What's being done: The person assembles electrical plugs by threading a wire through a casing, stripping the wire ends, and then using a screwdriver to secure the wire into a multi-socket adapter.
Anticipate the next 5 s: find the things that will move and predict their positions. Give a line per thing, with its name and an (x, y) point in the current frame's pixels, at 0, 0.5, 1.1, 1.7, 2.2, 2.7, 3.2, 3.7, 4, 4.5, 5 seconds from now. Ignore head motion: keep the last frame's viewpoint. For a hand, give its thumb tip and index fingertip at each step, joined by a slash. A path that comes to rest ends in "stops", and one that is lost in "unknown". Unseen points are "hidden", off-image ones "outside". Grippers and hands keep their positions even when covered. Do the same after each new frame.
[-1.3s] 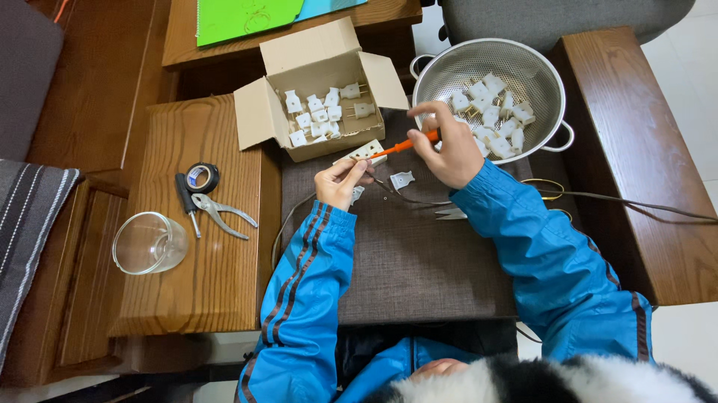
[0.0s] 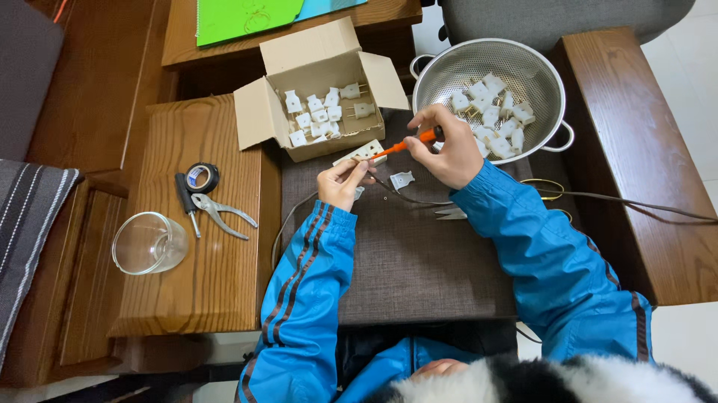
orange screwdriver: (405, 144) (400, 161) (391, 161) (416, 141) (410, 143) (405, 149) (405, 149) (402, 149) (403, 151) stops
small brass plug pin: (358, 159) (337, 152) (332, 150) (365, 162) (362, 160) (363, 164) (357, 159) (353, 156) stops
dark electrical cable: (421, 203) (398, 195) (409, 209) (414, 207) stops
left hand: (367, 162)/(368, 162) (347, 151)/(352, 151) (341, 151)/(347, 149) (370, 168)/(374, 164) (366, 165)/(372, 163) (370, 167)/(370, 163) (363, 164)/(364, 160) stops
right hand: (408, 138)/(414, 122) (393, 166)/(392, 161) (378, 161)/(381, 154) (416, 127)/(425, 128) (410, 133)/(422, 134) (406, 149)/(411, 135) (406, 150)/(408, 140) (403, 149)/(407, 142) (403, 153)/(405, 142) (400, 156)/(405, 147) (402, 149)/(405, 151)

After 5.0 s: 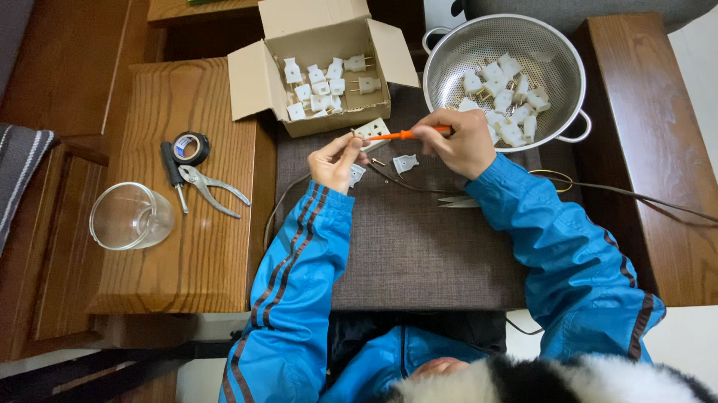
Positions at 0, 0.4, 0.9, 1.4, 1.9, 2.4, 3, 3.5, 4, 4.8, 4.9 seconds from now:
orange screwdriver: (408, 134) (409, 135) (413, 128) (409, 130) (403, 138) (404, 137) (403, 138) (427, 105) (426, 101) (421, 110) (421, 111)
small brass plug pin: (353, 132) (354, 132) (360, 136) (351, 134) (346, 132) (351, 133) (348, 131) (333, 125) hidden hidden hidden
left hand: (361, 141)/(362, 137) (361, 140)/(363, 136) (365, 142)/(367, 138) (358, 140)/(360, 135) (354, 138)/(356, 135) (358, 140)/(358, 135) (352, 137)/(356, 133) (331, 128)/(345, 126) (377, 151)/(377, 143) (383, 166)/(386, 156) (375, 161)/(381, 153)
right hand: (412, 127)/(415, 129) (413, 124)/(418, 138) (415, 128)/(425, 111) (410, 134)/(414, 120) (401, 144)/(401, 130) (401, 140)/(401, 132) (401, 142)/(398, 134) (426, 111)/(422, 104) (428, 110)/(432, 108) (421, 115)/(425, 111) (422, 117)/(422, 105)

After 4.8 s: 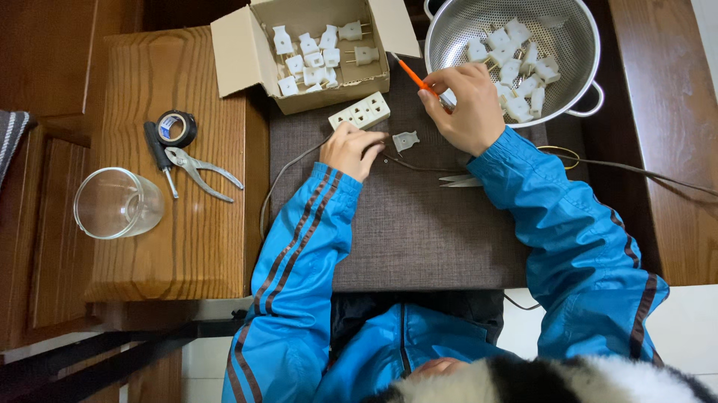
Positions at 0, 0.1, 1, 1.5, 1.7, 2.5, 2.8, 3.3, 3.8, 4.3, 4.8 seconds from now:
orange screwdriver: (423, 85) (423, 86) (419, 101) (412, 109) (415, 116) (411, 119) (410, 119) (415, 115) (398, 118) (404, 112) (405, 115)
left hand: (381, 145)/(385, 135) (374, 140)/(380, 132) (363, 146)/(380, 141) (371, 133)/(377, 133) (364, 124)/(372, 116) (354, 116)/(355, 103) (351, 115)/(346, 100) (351, 114)/(337, 94) (348, 117)/(341, 104) stops
right hand: (423, 90)/(427, 86) (424, 93)/(424, 79) (415, 106)/(416, 85) (419, 112)/(416, 103) (434, 119)/(417, 109) (414, 117)/(415, 113) (401, 124)/(413, 128) (424, 127)/(430, 121) (404, 115)/(400, 112) (410, 112)/(406, 108) (409, 113)/(405, 108)

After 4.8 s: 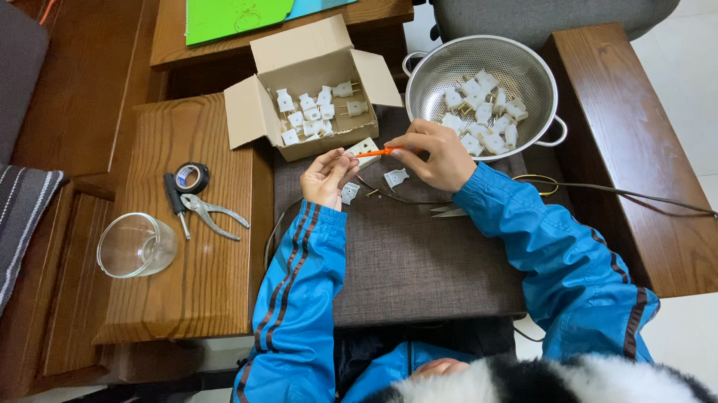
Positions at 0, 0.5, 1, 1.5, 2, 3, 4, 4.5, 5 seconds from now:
orange screwdriver: (389, 151) (391, 152) (391, 155) (390, 156) (392, 155) (407, 153) (427, 164) (427, 164) hidden
white plug casing half: (349, 193) (349, 193) (349, 193) (349, 193) (349, 193) (349, 193) (349, 193) (356, 185) (373, 165)
left hand: (347, 158)/(340, 149) (348, 158)/(340, 150) (348, 159)/(341, 151) (349, 159)/(342, 152) (349, 160)/(342, 152) (325, 149)/(318, 148) (347, 193)/(345, 188) (352, 191)/(353, 180) (375, 168)/(373, 158)
right hand: (393, 150)/(390, 146) (392, 154)/(389, 147) (392, 156)/(389, 149) (390, 153)/(385, 149) (390, 156)/(391, 150) (418, 161)/(414, 149) (372, 201)/(369, 198) (376, 191)/(372, 189) (380, 168)/(383, 165)

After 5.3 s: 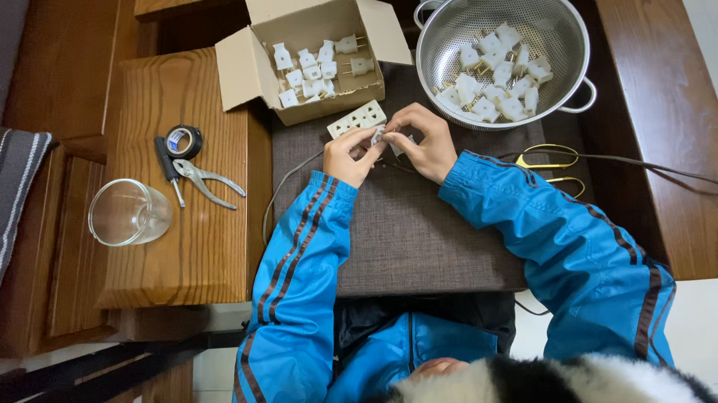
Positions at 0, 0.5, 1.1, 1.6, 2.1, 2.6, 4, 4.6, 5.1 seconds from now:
white plug casing half: (378, 135) (378, 135) (378, 136) (373, 140) (379, 141) (382, 146) (352, 130) (355, 133) (370, 137)
small brass plug pin: hidden hidden hidden (378, 134) (379, 134) hidden (337, 115) (338, 115) (357, 126)
left hand: (384, 140)/(379, 125) (383, 138)/(381, 125) (385, 139)/(385, 125) (379, 139)/(376, 127) (381, 139)/(377, 130) (383, 140)/(381, 130) (344, 121)/(341, 117) (347, 122)/(342, 118) (369, 129)/(363, 118)
right hand: (385, 132)/(387, 129) (385, 131)/(387, 129) (385, 131)/(386, 130) (388, 128)/(384, 128) (386, 130)/(385, 128) (384, 134)/(381, 131) (377, 169)/(376, 165) (376, 165)/(374, 165) (391, 126)/(390, 122)

